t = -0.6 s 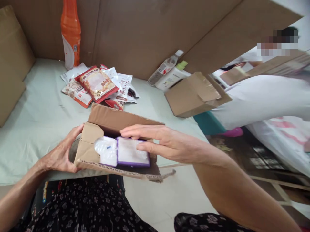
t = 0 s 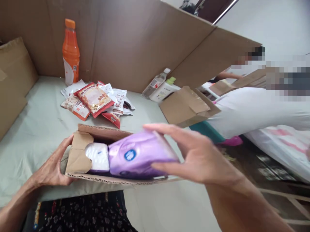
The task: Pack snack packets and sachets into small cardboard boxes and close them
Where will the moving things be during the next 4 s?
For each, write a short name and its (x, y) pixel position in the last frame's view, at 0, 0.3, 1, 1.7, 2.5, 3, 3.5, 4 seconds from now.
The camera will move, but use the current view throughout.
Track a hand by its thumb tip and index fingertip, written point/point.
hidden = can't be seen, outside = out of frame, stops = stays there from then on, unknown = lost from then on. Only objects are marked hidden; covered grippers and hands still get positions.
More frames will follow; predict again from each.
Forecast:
small cardboard box: (109, 155) (106, 152) (108, 150) (104, 154) (108, 149) (86, 146) (53, 102) (36, 79)
purple tissue pack: (141, 155) (144, 96) (99, 76) stops
purple tissue pack: (97, 157) (97, 157) (97, 157) (113, 141) (121, 82) stops
left hand: (77, 175)/(74, 134) (73, 168)/(68, 131) (76, 171)/(74, 132) (77, 170)/(72, 134) (77, 176)/(73, 135) (55, 173)/(38, 135) unknown
right hand: (149, 159)/(142, 127) (156, 88)/(148, 88) (129, 114)/(124, 116) (128, 144)/(111, 121) (116, 110)/(114, 107) (111, 124)/(107, 121) stops

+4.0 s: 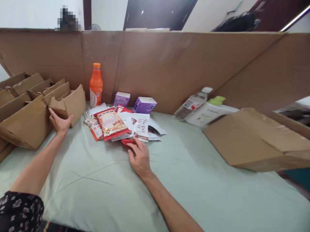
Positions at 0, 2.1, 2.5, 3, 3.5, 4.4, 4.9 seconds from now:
small cardboard box: (69, 106) (73, 98) stops
small cardboard box: (257, 140) (290, 131) (284, 134) (261, 144) (232, 156) (188, 193) (153, 217)
clear and red noodle packet: hidden hidden hidden hidden hidden (185, 181) (149, 210)
left hand: (72, 117)/(49, 109) (106, 133)/(99, 121) (105, 135)/(99, 123) (104, 137)/(103, 130) (102, 135)/(96, 122) (111, 189)/(106, 150) (100, 219)/(104, 165)
right hand: (130, 150)/(126, 145) (277, 134)/(309, 125) (278, 135)/outside unknown

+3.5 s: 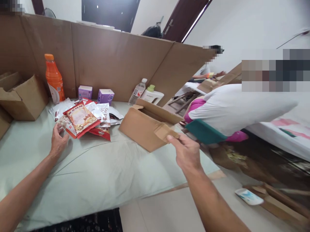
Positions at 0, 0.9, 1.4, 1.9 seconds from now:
small cardboard box: (149, 126) (125, 155) (106, 184) (92, 170)
clear and red noodle packet: hidden (127, 151) (107, 181) (92, 175)
left hand: (69, 133)/(60, 121) (78, 179)/(72, 145) (71, 209)/(72, 160) unknown
right hand: (167, 135)/(167, 136) (168, 183)/(164, 182) (152, 181)/(146, 185) (134, 183)/(126, 183)

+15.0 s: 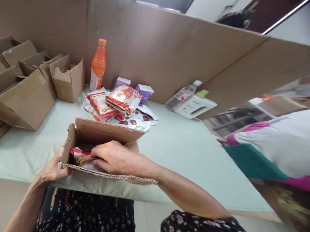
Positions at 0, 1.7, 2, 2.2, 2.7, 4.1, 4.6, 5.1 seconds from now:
small cardboard box: hidden (102, 147) (102, 148) (100, 149) (101, 149) (118, 153) stops
red snack packet: (85, 159) (94, 154) (93, 155) (92, 156) (92, 156) hidden hidden (111, 159)
white Super Meal sachet: (149, 113) (149, 113) (149, 113) (149, 113) (149, 113) (149, 113) (145, 108) (187, 90)
right hand: (94, 162)/(94, 163) (108, 158)/(114, 155) (109, 160)/(109, 158) (110, 157)/(110, 158) (109, 157)/(108, 159) (143, 147)/(139, 146) (146, 113)/(147, 109) (192, 100)/(182, 102)

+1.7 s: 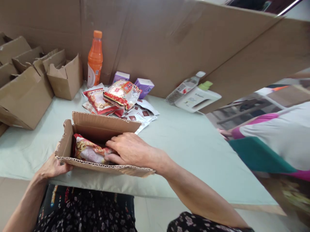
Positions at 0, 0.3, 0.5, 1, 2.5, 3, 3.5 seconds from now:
small cardboard box: (99, 144) (100, 145) (98, 146) (99, 147) (112, 150) stops
red snack packet: (91, 151) (90, 152) (89, 154) (89, 154) hidden hidden (107, 156)
white Super Meal sachet: (149, 108) (149, 108) (149, 108) (149, 108) (149, 108) (144, 103) (186, 82)
left hand: (72, 162)/(73, 156) (71, 162)/(71, 158) (71, 163)/(68, 161) (65, 164)/(69, 144) unknown
right hand: (104, 155)/(111, 152) (106, 157)/(107, 155) (107, 153)/(107, 155) (106, 154)/(105, 155) (138, 143)/(135, 142) (145, 109)/(146, 104) (191, 93)/(181, 95)

